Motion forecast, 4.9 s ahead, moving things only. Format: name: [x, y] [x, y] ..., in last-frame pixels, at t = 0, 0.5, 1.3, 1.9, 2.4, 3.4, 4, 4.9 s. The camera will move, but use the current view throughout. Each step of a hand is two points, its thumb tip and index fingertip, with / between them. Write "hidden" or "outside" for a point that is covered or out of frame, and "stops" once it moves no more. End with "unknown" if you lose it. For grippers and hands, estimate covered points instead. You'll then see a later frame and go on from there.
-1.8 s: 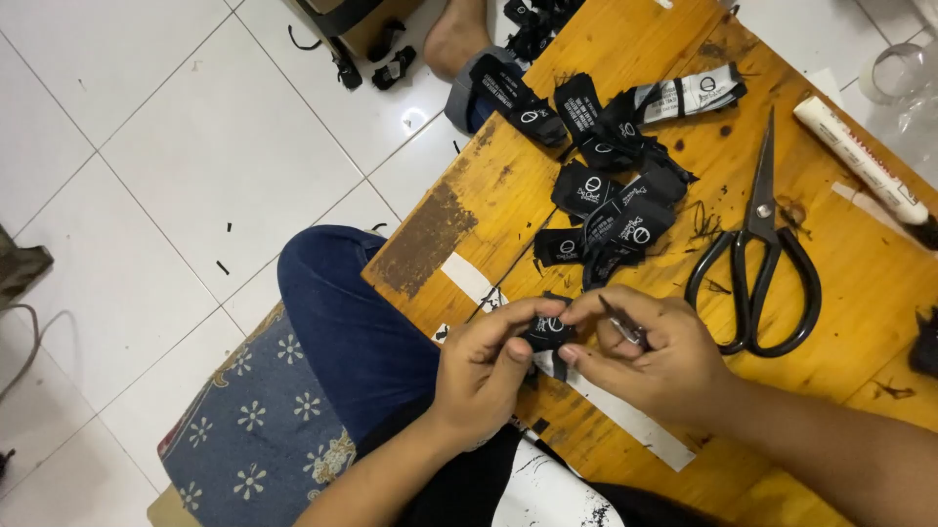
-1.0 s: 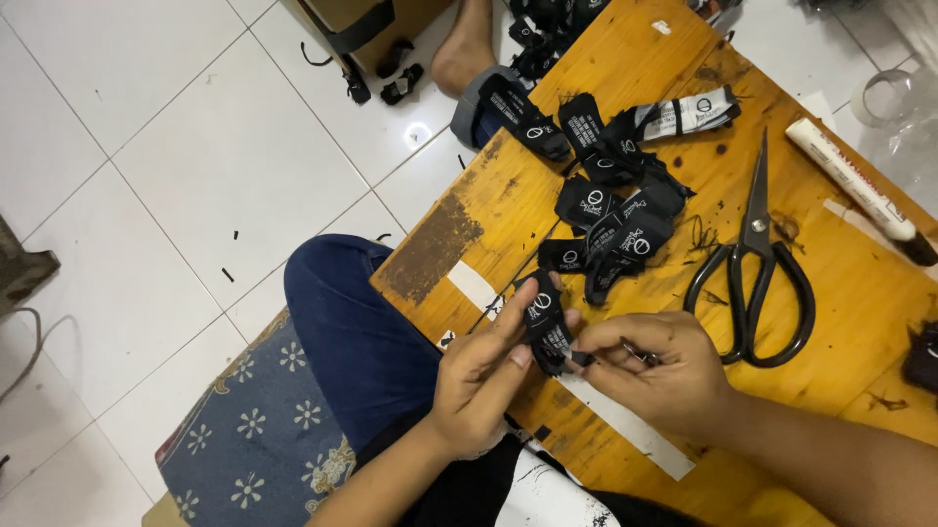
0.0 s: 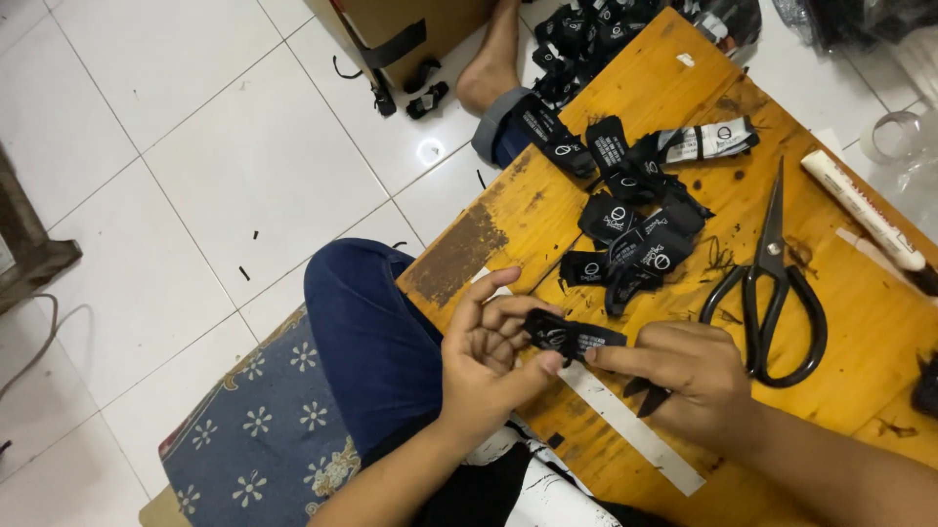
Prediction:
bundle of black fabric labels: [570, 338] [582, 359] [580, 342] [592, 386] [603, 342] [608, 358] [613, 353] [594, 339]
small black thread snips: [646, 395] [664, 347] [660, 338] [678, 389] [715, 355] [708, 363] [709, 323] [642, 322]
left hand: [560, 358]/[516, 274] [587, 363]/[550, 289] [563, 349]/[526, 295] [604, 392]/[625, 390] [612, 356]/[627, 353] [609, 339]/[639, 341] [613, 336]/[637, 357] [602, 320]/[628, 341]
right hand: [607, 364]/[591, 355] [600, 365]/[598, 326] [602, 355]/[598, 343] [601, 402]/[604, 363] [643, 356]/[634, 329] [628, 369]/[630, 338] [655, 325]/[632, 315] [653, 306]/[645, 362]

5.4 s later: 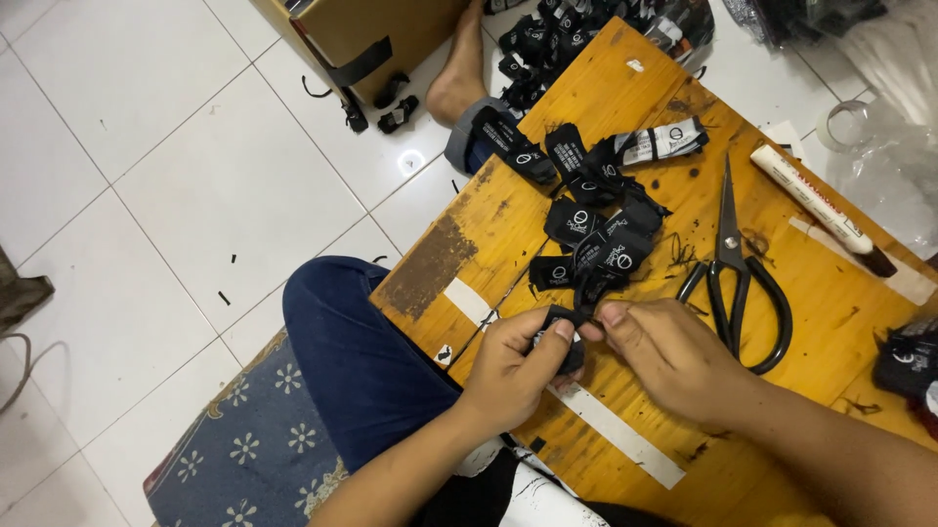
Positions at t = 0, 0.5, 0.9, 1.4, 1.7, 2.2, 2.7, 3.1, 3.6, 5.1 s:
bundle of black fabric labels: [563, 340] [567, 339] [572, 343] [579, 346] [577, 348] [579, 347] [579, 347] [582, 350] [577, 348] [551, 336]
small black thread snips: [595, 322] [622, 313] [658, 330] [657, 324] [663, 316] [666, 322] [664, 309] [663, 310] [667, 316] [593, 325]
left hand: [567, 325]/[598, 337] [562, 319]/[594, 334] [567, 326]/[598, 343] [584, 334]/[606, 339] [578, 329]/[607, 336] [582, 329]/[596, 359] [586, 333]/[592, 368] [592, 336]/[602, 363] [602, 342]/[603, 374] [573, 333]/[578, 330]
right hand: [602, 314]/[612, 361] [627, 329]/[600, 333] [591, 343]/[590, 319] [600, 328]/[598, 323] [612, 317]/[605, 303] [599, 342]/[600, 320] [609, 321]/[603, 320] [606, 335]/[593, 316] [607, 334]/[600, 328] [610, 321]/[594, 357]

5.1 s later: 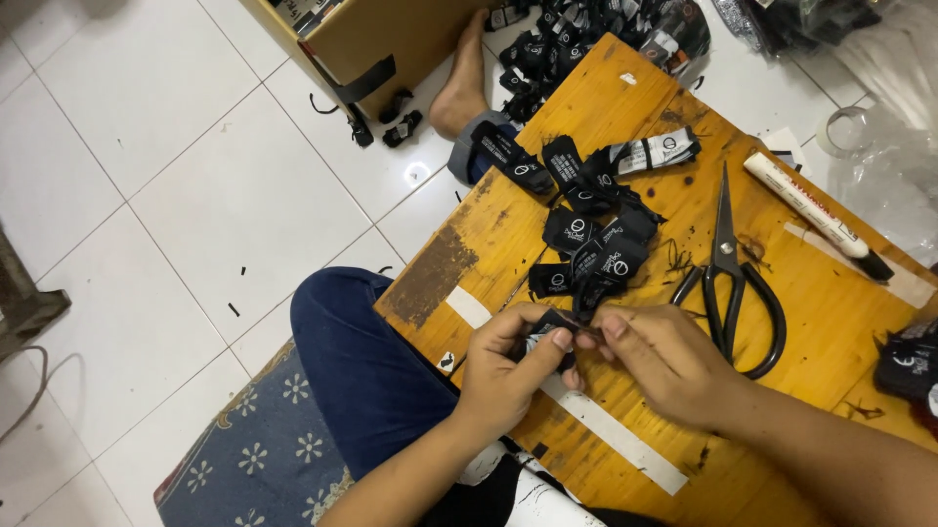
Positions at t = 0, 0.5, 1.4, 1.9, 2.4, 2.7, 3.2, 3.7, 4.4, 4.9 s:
bundle of black fabric labels: [547, 340] [549, 342] [552, 342] [557, 345] [557, 345] [558, 340] [560, 332] [574, 338] [568, 335] [563, 337]
small black thread snips: [589, 329] [589, 329] [590, 332] [595, 334] [607, 324] [648, 307] [639, 360] [645, 341] [665, 334] [648, 321]
left hand: [568, 337]/[573, 334] [575, 341]/[581, 335] [583, 344]/[577, 347] [591, 348]/[582, 356] [589, 345]/[580, 354] [556, 328]/[571, 330] [561, 327]/[577, 326] [578, 336]/[593, 318] [580, 337]/[589, 342] [584, 333]/[580, 350]
right hand: [604, 325]/[591, 361] [602, 325]/[605, 369] [607, 321]/[619, 378] [604, 322]/[627, 376] [622, 310]/[630, 367] [629, 322]/[632, 342] [572, 363]/[575, 338] [599, 338]/[600, 328] [626, 329]/[604, 314] [589, 345]/[588, 322]

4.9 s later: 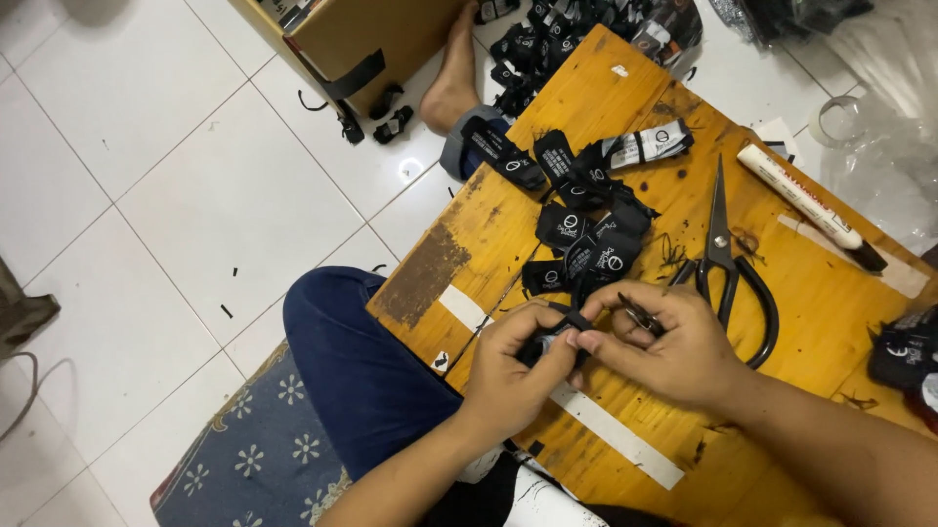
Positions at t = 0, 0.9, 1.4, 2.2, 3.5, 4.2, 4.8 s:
bundle of black fabric labels: [557, 335] [544, 325] stops
small black thread snips: [642, 318] [586, 318] stops
left hand: [577, 332]/[574, 349] [566, 330]/[565, 329] [568, 328]/[563, 331] [567, 326]/[569, 332] stops
right hand: [583, 343]/[582, 320] [600, 312]/[603, 358] [595, 309]/[611, 363] [596, 296]/[612, 366] [597, 290]/[618, 363] stops

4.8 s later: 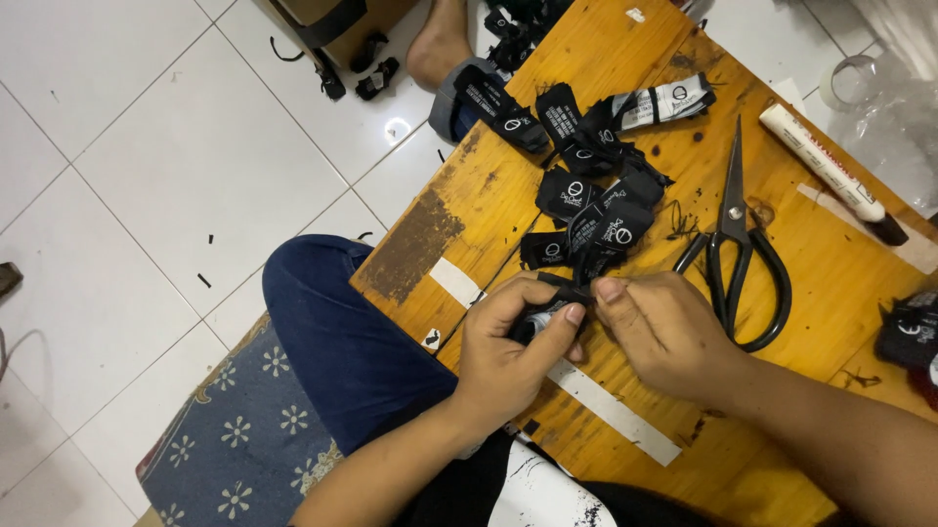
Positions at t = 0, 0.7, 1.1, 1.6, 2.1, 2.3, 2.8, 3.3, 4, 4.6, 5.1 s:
bundle of black fabric labels: [547, 307] [554, 314] [557, 317] [570, 322] [567, 315] [568, 315] [565, 312] [551, 312] stops
small black thread snips: [588, 297] [645, 346] [645, 333] [653, 314] [653, 303] [664, 287] [666, 287] [597, 306] [593, 307] stops
left hand: [581, 310]/[577, 316] [543, 289]/[572, 305] [534, 293]/[579, 305] [556, 305]/[588, 288] [592, 323]/[588, 333] [585, 314]/[576, 334] [582, 313]/[584, 316] [560, 309]/[575, 308] stops
right hand: [606, 275]/[632, 346] [561, 333]/[563, 321] [585, 316]/[578, 310] [599, 304]/[591, 292] [595, 303]/[589, 298] [608, 293]/[596, 292] [612, 288]/[602, 287] [613, 296]/[602, 339] [612, 289]/[617, 346] [610, 287]/[621, 348] [606, 289]/[632, 347]

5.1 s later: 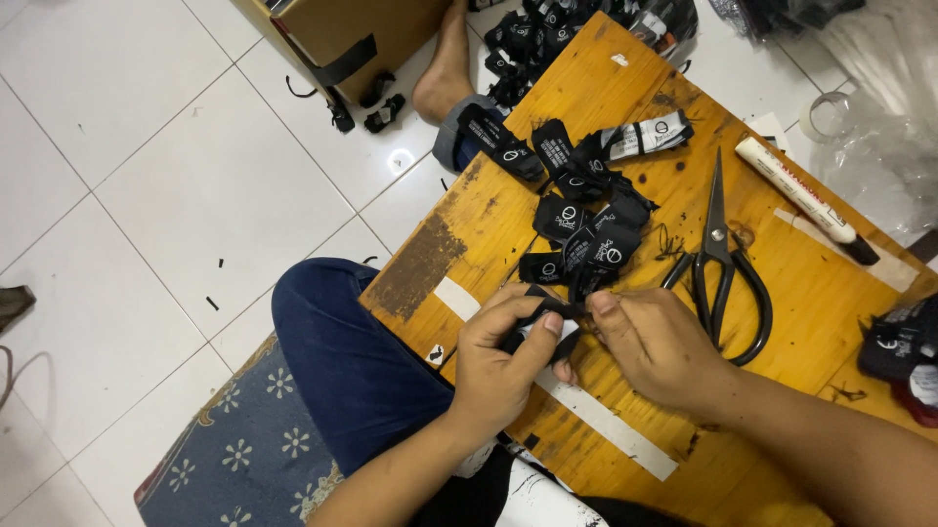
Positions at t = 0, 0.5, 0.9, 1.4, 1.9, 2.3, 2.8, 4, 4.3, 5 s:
small black thread snips: [582, 315] [584, 316] [583, 313] [586, 314] [585, 314] [584, 313] [583, 313] [584, 314] [585, 314] [636, 299]
right hand: [597, 302]/[624, 358] [600, 299]/[614, 357] [598, 301]/[619, 357] [599, 297]/[616, 357] [599, 300]/[617, 357] [599, 296]/[618, 358] [598, 299]/[623, 359] [597, 298]/[623, 357] [597, 298]/[615, 360] [592, 315]/[593, 314]

